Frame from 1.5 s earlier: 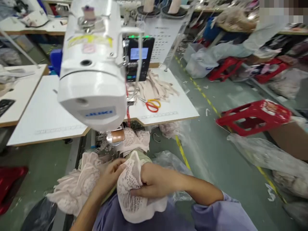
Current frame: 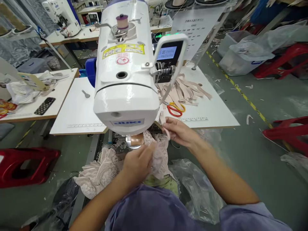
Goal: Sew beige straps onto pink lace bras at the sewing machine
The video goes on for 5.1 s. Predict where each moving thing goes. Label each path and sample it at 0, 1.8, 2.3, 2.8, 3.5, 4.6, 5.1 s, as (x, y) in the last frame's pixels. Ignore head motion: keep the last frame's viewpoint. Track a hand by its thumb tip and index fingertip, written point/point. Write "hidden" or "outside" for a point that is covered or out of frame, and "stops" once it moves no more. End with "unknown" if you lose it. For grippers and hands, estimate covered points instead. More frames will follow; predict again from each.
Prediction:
pink lace bra: (158, 157) (138, 164) (138, 163) (139, 159) (138, 157) (140, 149) (142, 152)
beige strap: (165, 124) hidden hidden hidden (143, 135) hidden hidden
left hand: (150, 153)/(156, 144) (134, 144)/(140, 140) (135, 142)/(140, 139) (134, 145)/(139, 140) (132, 147)/(135, 143) (144, 151)/(142, 138) (144, 151)/(142, 137)

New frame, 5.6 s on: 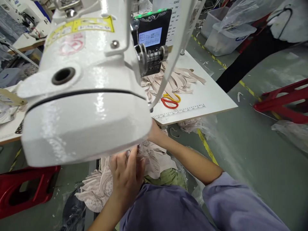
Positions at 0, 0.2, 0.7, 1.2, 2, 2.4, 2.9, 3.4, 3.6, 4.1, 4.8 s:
pink lace bra: (143, 160) (135, 162) (136, 164) (135, 167) (160, 190) (151, 162) (150, 176) (147, 187) (144, 195) (149, 193) (143, 195)
beige strap: hidden hidden (136, 136) (135, 136) (174, 142) (190, 144) (151, 171) (147, 167) (141, 175) (140, 175) (138, 178)
left hand: (139, 159)/(136, 146) (121, 154)/(116, 146) (120, 150)/(122, 154) (123, 152)/(119, 157) (146, 192)/(142, 198) (115, 159)/(113, 156) (146, 175)/(147, 171) (137, 177)/(140, 171) (136, 180)/(139, 181) (136, 180)/(140, 181) (135, 175)/(137, 178)

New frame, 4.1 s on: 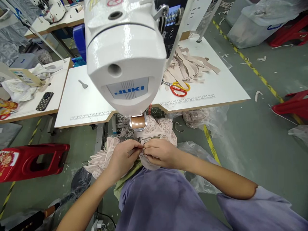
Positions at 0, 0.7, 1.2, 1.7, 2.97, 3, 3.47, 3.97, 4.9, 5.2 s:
pink lace bra: (150, 158) (145, 157) (152, 147) (150, 150) (145, 139) (145, 140) (142, 140) (150, 132) (148, 132) (145, 132)
beige strap: (143, 145) (142, 145) (146, 135) (147, 138) (139, 123) (139, 124) (142, 123) hidden hidden hidden
left hand: (140, 149)/(143, 150) (139, 143)/(141, 146) (139, 142)/(143, 141) (142, 143)/(145, 143) (128, 131)/(135, 125) (128, 131)/(135, 125) (130, 131)/(137, 125) (134, 128)/(138, 123) (131, 129)/(135, 123) (131, 129)/(131, 123)
right hand: (147, 154)/(145, 159) (145, 149)/(140, 151) (150, 132)/(149, 135) (148, 141)/(149, 146) (141, 124)/(137, 119) (142, 124)/(137, 119) (146, 128)/(146, 115) (144, 116)/(137, 114) unknown

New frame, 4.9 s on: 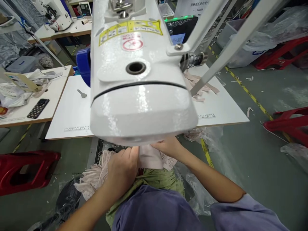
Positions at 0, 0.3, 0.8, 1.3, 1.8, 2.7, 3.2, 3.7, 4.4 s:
pink lace bra: (151, 157) (148, 157) (153, 181) (126, 181) (137, 181) (152, 178) (146, 184) (144, 182) (141, 182)
beige strap: hidden hidden hidden (126, 159) (127, 162) (129, 161) (131, 161) stops
red and yellow scissors: (181, 118) (181, 118) (181, 118) (181, 118) (181, 118) (175, 109) (197, 152) (147, 187) (145, 190)
left hand: (132, 152)/(137, 145) (133, 153)/(132, 145) (142, 173)/(143, 169) (113, 167)/(114, 166) (123, 167)/(128, 168) (131, 163)/(132, 170) (129, 164)/(134, 170) (132, 167)/(138, 172) (132, 163)/(134, 169)

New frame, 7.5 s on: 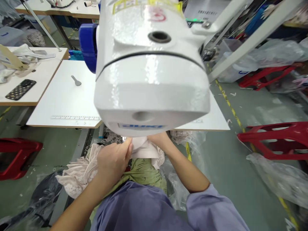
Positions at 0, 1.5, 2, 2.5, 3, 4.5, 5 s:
pink lace bra: (146, 150) (148, 152) (144, 182) (143, 185) (107, 171) (94, 177) (94, 177)
pink lace bra: hidden hidden (154, 148) (154, 148) (150, 157) (143, 199) (143, 191)
left hand: (130, 144)/(130, 138) (126, 144)/(128, 140) (137, 169)/(138, 166) (141, 179)/(139, 181) (106, 143)/(103, 144) (149, 170)/(140, 177) (145, 167)/(145, 169)
right hand: (139, 123)/(142, 125) (145, 123)/(143, 125) (144, 185)/(141, 189) (153, 169)/(145, 169) (167, 169)/(168, 172) (159, 143)/(160, 133) (153, 150)/(150, 153)

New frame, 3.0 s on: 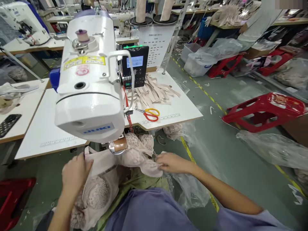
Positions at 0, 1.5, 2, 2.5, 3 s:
pink lace bra: (100, 183) (87, 191) stops
pink lace bra: (141, 160) (135, 199) (135, 192) stops
beige strap: hidden (139, 151) (136, 155) (135, 159) (139, 152)
left hand: (97, 157)/(95, 159) (135, 170)/(131, 180) (133, 169)/(134, 172) (132, 169)/(134, 170) (133, 170)/(132, 174)
right hand: (158, 168)/(160, 170) (140, 145)/(142, 136) (136, 152)/(136, 155) (135, 167)/(131, 169) (140, 149)/(137, 150)

